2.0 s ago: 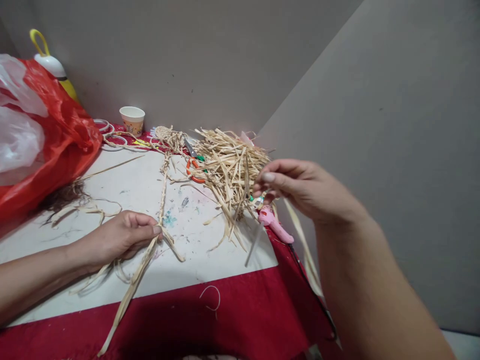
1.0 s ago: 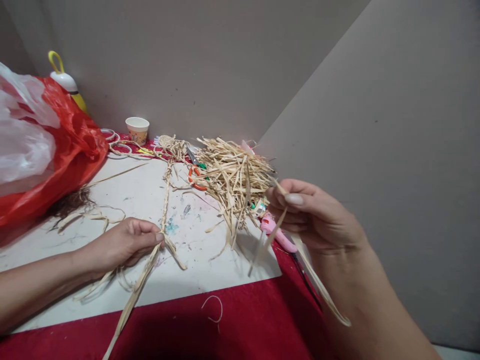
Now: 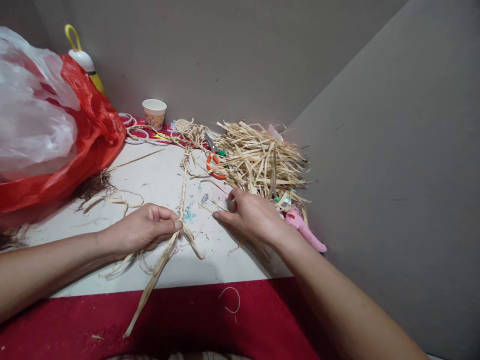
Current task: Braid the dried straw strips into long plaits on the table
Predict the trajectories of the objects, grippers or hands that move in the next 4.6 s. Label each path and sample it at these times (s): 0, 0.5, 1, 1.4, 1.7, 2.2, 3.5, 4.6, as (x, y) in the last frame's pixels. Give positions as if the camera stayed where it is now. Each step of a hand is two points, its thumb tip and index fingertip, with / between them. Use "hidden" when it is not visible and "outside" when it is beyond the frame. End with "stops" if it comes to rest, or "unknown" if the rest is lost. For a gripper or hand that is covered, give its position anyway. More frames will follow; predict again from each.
long dried straw strip: (239, 232) (239, 241) (235, 239) (228, 236) (210, 213) (231, 248) (204, 272) (216, 272)
right hand: (219, 214)/(231, 207) (215, 213)/(216, 220) (221, 219)/(223, 222) (215, 210)/(216, 219) (210, 214)/(210, 220) (217, 209)/(222, 212) (186, 233)/(187, 236) (185, 228)/(198, 242)

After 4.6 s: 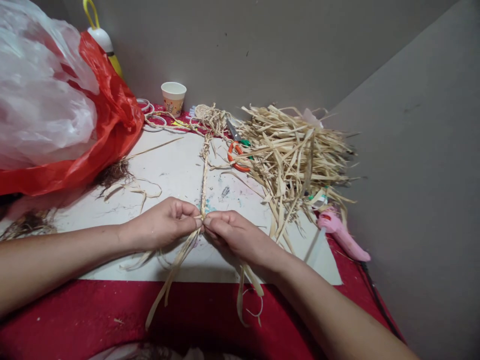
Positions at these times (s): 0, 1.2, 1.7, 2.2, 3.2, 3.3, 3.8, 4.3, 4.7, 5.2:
left hand: (207, 227)/(198, 234) (188, 247)/(190, 243) (200, 311)/(193, 305) (214, 234)/(216, 234) (211, 218)/(207, 235) (209, 219)/(205, 235) (205, 223)/(195, 234) (209, 226)/(202, 244) (216, 229)/(208, 245) (218, 223)/(214, 237)
right hand: (206, 223)/(220, 239) (203, 222)/(219, 245) (206, 218)/(205, 235) (205, 217)/(210, 236) (207, 223)/(208, 238) (208, 224)/(208, 239) (213, 227)/(220, 241) (204, 243)/(205, 258) (205, 241)/(210, 260) (220, 213)/(213, 217)

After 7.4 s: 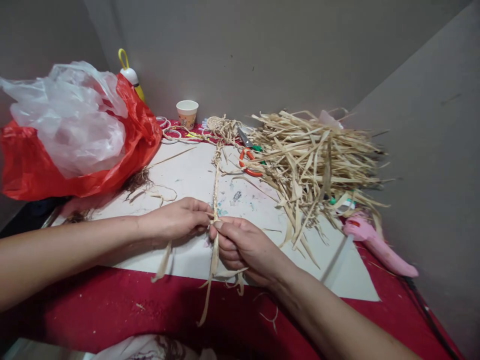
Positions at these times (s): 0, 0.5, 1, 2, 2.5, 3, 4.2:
left hand: (216, 226)/(216, 233) (214, 226)/(213, 241) (221, 225)/(213, 237) (219, 226)/(213, 235) (223, 228)/(217, 239) (207, 228)/(196, 240) (207, 279)/(211, 267)
right hand: (212, 222)/(215, 236) (216, 230)/(216, 245) (223, 229)/(231, 244) (238, 216)/(241, 244) (210, 222)/(217, 241) (214, 232)/(222, 246) (209, 231)/(226, 245)

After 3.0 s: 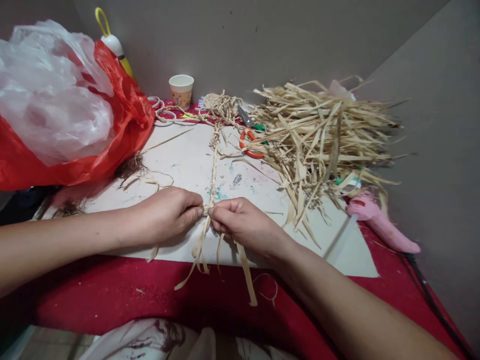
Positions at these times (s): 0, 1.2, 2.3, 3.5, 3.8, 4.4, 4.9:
left hand: (204, 213)/(193, 225) (205, 264)/(210, 252) (213, 217)/(208, 228) (220, 222)/(215, 232) (222, 219)/(210, 227) (218, 220)/(214, 235) (206, 224)/(193, 234)
right hand: (212, 217)/(220, 231) (206, 216)/(225, 230) (211, 219)/(221, 232) (220, 242)/(214, 243) (215, 231)/(230, 255) (211, 215)/(226, 233) (214, 221)/(218, 237)

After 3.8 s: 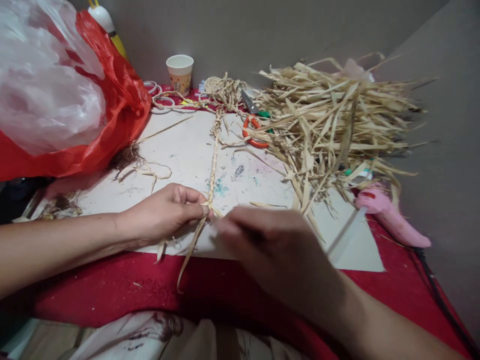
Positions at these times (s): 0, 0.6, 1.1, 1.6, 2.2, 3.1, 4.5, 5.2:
left hand: (221, 212)/(208, 222) (216, 214)/(212, 230) (203, 218)/(190, 228) (196, 233)/(201, 231) (206, 205)/(214, 204) (216, 215)/(208, 228) (215, 215)/(208, 225) (206, 216)/(200, 230)
right hand: (213, 226)/(228, 251) (209, 208)/(225, 227) (213, 215)/(216, 231) (206, 217)/(221, 233) (209, 210)/(207, 223) (213, 218)/(223, 235) (220, 197)/(217, 207) (206, 214)/(221, 225)

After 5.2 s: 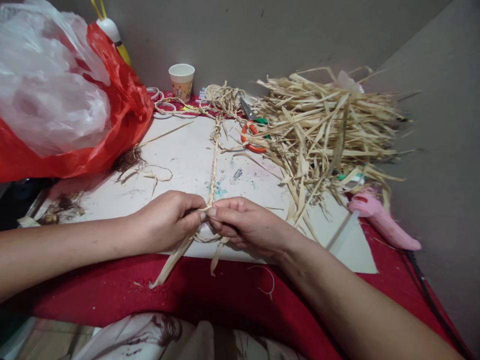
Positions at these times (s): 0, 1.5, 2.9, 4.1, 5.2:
left hand: (206, 216)/(201, 230) (208, 219)/(211, 230) (205, 221)/(200, 239) (197, 215)/(191, 225) (200, 212)/(195, 219)
right hand: (207, 215)/(222, 225) (203, 215)/(207, 226) (202, 227)/(201, 248) (212, 117)/(217, 117) (220, 94)/(231, 96)

